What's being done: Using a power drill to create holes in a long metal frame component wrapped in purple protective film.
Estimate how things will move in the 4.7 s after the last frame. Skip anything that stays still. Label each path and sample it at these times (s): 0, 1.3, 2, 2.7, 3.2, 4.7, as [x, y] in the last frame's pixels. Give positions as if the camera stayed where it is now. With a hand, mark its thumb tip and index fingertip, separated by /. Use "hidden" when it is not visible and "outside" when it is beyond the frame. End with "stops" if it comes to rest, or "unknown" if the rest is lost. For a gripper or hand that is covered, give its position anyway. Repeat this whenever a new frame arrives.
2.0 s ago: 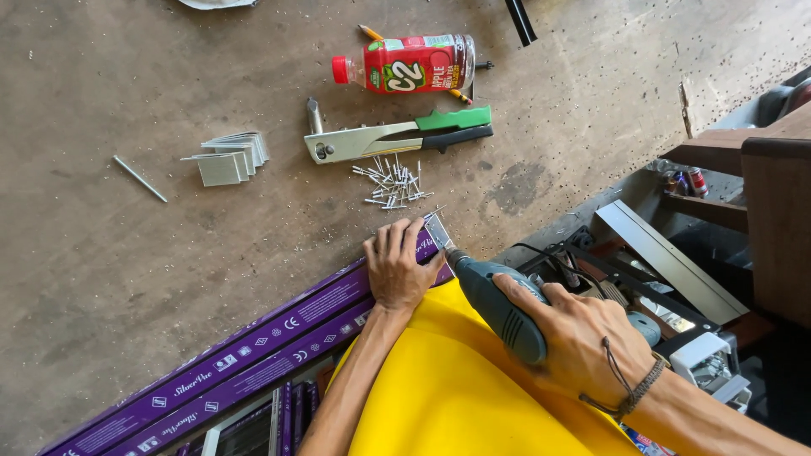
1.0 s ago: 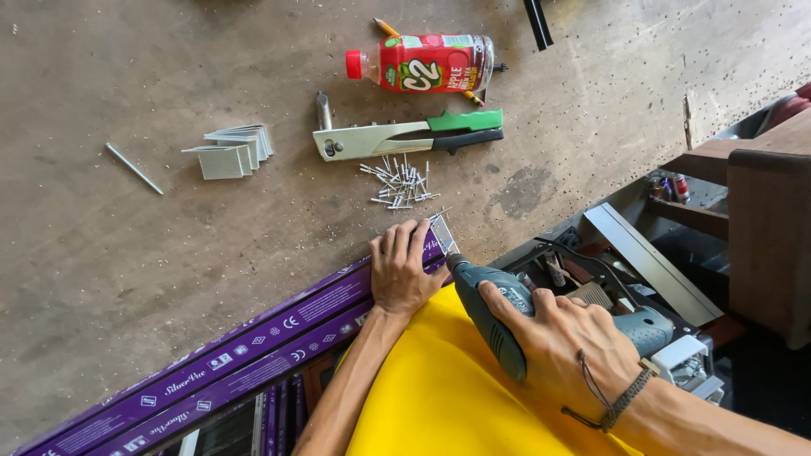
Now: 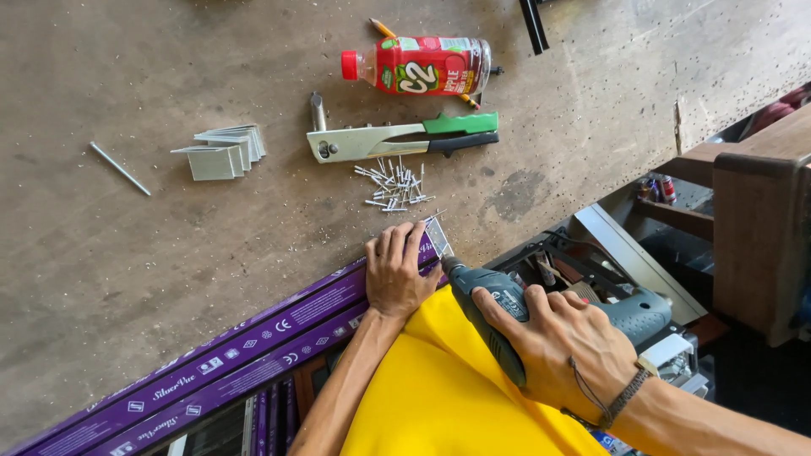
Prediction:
blue-gray power drill: [502, 313] [522, 332] [517, 331] [508, 330] [501, 324] [521, 348]
left hand: [445, 260]/[420, 222] [461, 272]/[426, 222] [453, 264]/[426, 223] [457, 268]/[426, 221] [455, 267]/[426, 221] [462, 281]/[427, 225]
right hand: [511, 351]/[475, 286] [525, 384]/[516, 303] [519, 379]/[510, 302] [508, 368]/[489, 299] [512, 362]/[491, 293] [530, 400]/[519, 316]

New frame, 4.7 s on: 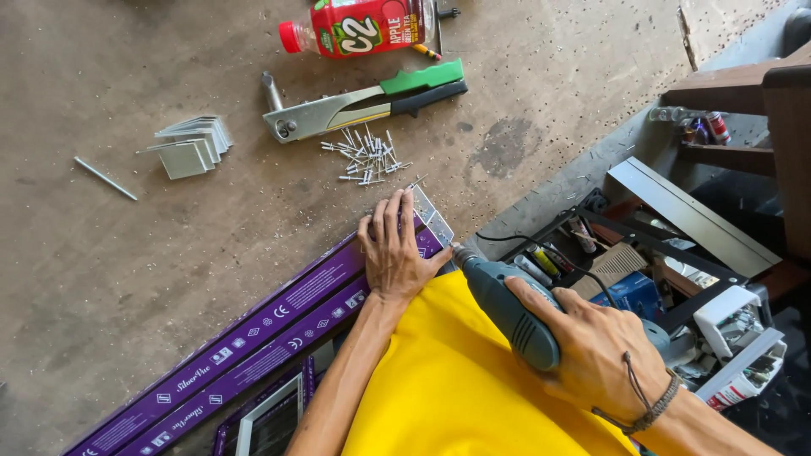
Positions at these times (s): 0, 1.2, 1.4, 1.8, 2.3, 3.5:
blue-gray power drill: [517, 307] [514, 305] [513, 307] [505, 304] [509, 305] [623, 51]
pair of long purple-wrapped metal bars: [260, 339] [260, 339] [260, 339] [260, 339] [260, 339] [233, 365]
left hand: [457, 247]/[409, 193] [455, 246]/[408, 193] [455, 245]/[408, 193] [452, 248]/[409, 193] [455, 248]/[408, 193] [451, 259]/[391, 200]
right hand: [533, 360]/[511, 273] [527, 357]/[506, 273] [527, 357]/[505, 273] [512, 357]/[494, 269] [507, 355]/[497, 269] [573, 121]/[625, 29]

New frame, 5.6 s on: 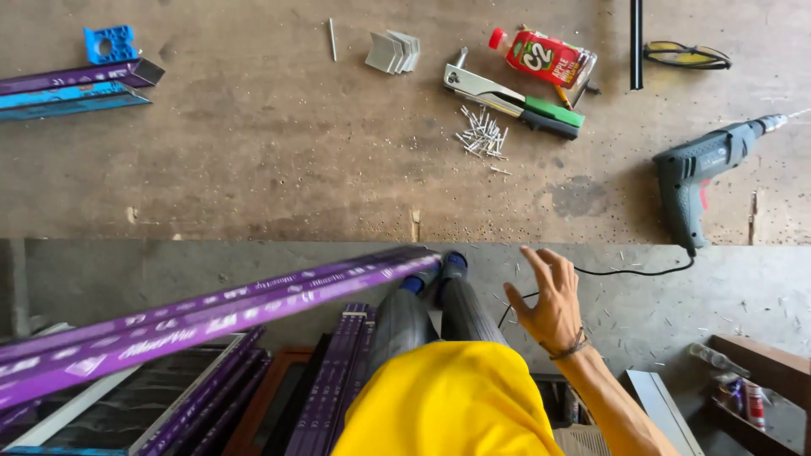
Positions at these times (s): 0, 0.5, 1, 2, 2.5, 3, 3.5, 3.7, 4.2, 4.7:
blue-gray power drill: [699, 165] [699, 165] [699, 165] [699, 165] [716, 160] [810, 236] [584, 267] [570, 250] [562, 245] [559, 242]
pair of long purple-wrapped metal bars: hidden [110, 159] [346, 241] [296, 193] [321, 198] [323, 190] [319, 181] stops
right hand: [507, 284]/[522, 247] [515, 285]/[549, 230] [653, 236]/[639, 231] [499, 232]/[531, 209] [654, 173]/[758, 137] [765, 249]/outside [572, 290]/[613, 238] [560, 265]/[595, 216] [547, 259]/[581, 208] [546, 257]/[579, 206]

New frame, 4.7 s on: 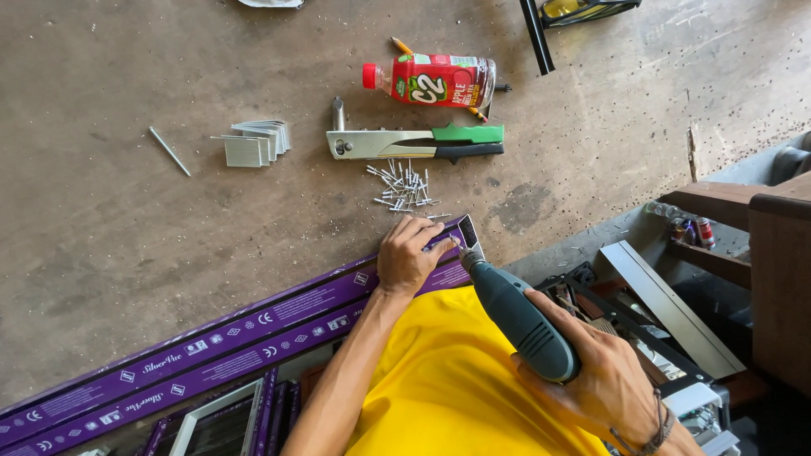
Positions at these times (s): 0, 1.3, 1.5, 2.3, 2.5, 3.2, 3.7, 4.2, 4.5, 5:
blue-gray power drill: [523, 319] [497, 308] [499, 308] [499, 302] [498, 305] [503, 302] [492, 289] [541, 325] [526, 326] [520, 325]
left hand: [456, 243]/[441, 224] [451, 244]/[433, 228] [442, 239]/[433, 228] [434, 237]/[433, 228] [435, 237]/[433, 229] [435, 237]/[433, 229] [434, 236]/[433, 229] [444, 234]/[430, 229] [466, 261]/[436, 225] [463, 257]/[435, 225]
right hand: [519, 370]/[531, 290] [511, 364]/[511, 276] [513, 361]/[511, 272] [524, 367]/[506, 267] [522, 367]/[499, 269] [525, 358]/[488, 281] [535, 346]/[479, 278] [554, 381]/[548, 287] [531, 385]/[532, 292] [529, 384]/[526, 293]

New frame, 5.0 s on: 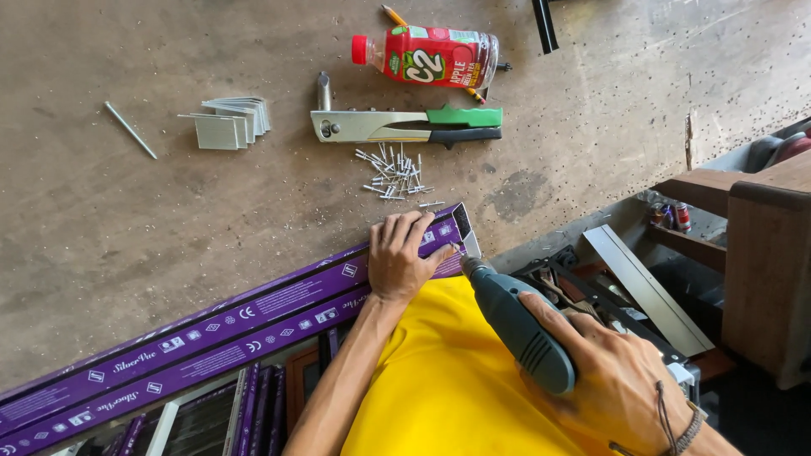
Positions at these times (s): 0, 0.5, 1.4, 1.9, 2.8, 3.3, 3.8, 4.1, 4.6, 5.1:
blue-gray power drill: [522, 324] [520, 324] [520, 322] [513, 323] [507, 319] [510, 320] [512, 321] [500, 311] [557, 354] [534, 343]
left hand: [457, 248]/[428, 214] [455, 247]/[428, 214] [453, 246]/[430, 215] [452, 246]/[429, 216] [429, 240]/[429, 214] [429, 240]/[430, 214] [429, 241]/[429, 215] [431, 242]/[430, 216] [442, 233]/[427, 216] [470, 267]/[437, 210]
right hand: [527, 381]/[525, 288] [527, 382]/[521, 289] [522, 380]/[516, 282] [519, 373]/[513, 283] [526, 375]/[491, 281] [540, 372]/[482, 289] [532, 358]/[474, 302] [536, 343]/[468, 295] [564, 434]/[549, 311] [549, 402]/[536, 306]

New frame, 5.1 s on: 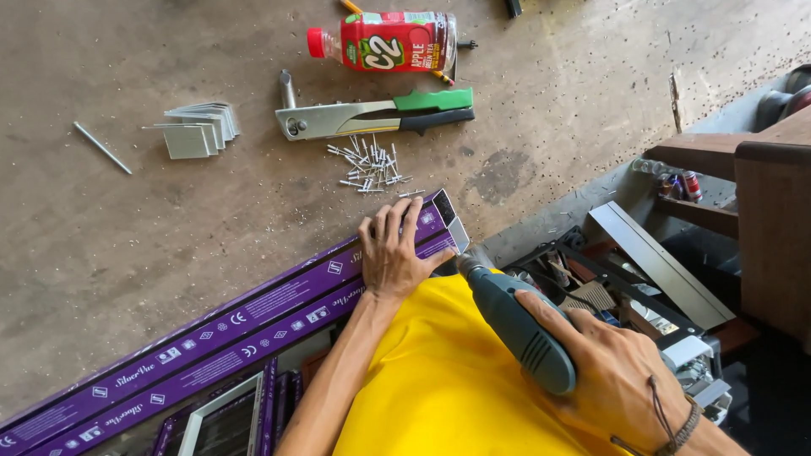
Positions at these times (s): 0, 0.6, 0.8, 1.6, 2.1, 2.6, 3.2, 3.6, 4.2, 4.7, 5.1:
blue-gray power drill: [522, 324] [517, 321] [515, 321] [513, 322] [512, 322] [503, 317] [499, 314] [501, 316] [504, 323] stops
right hand: [542, 383]/[522, 286] [535, 372]/[516, 283] [534, 377]/[513, 283] [527, 370]/[510, 285] [526, 368]/[507, 283] [504, 362]/[494, 273] [518, 371]/[486, 271] [520, 376]/[480, 280] [524, 385]/[480, 289] [537, 377]/[477, 296] [533, 369]/[470, 304]

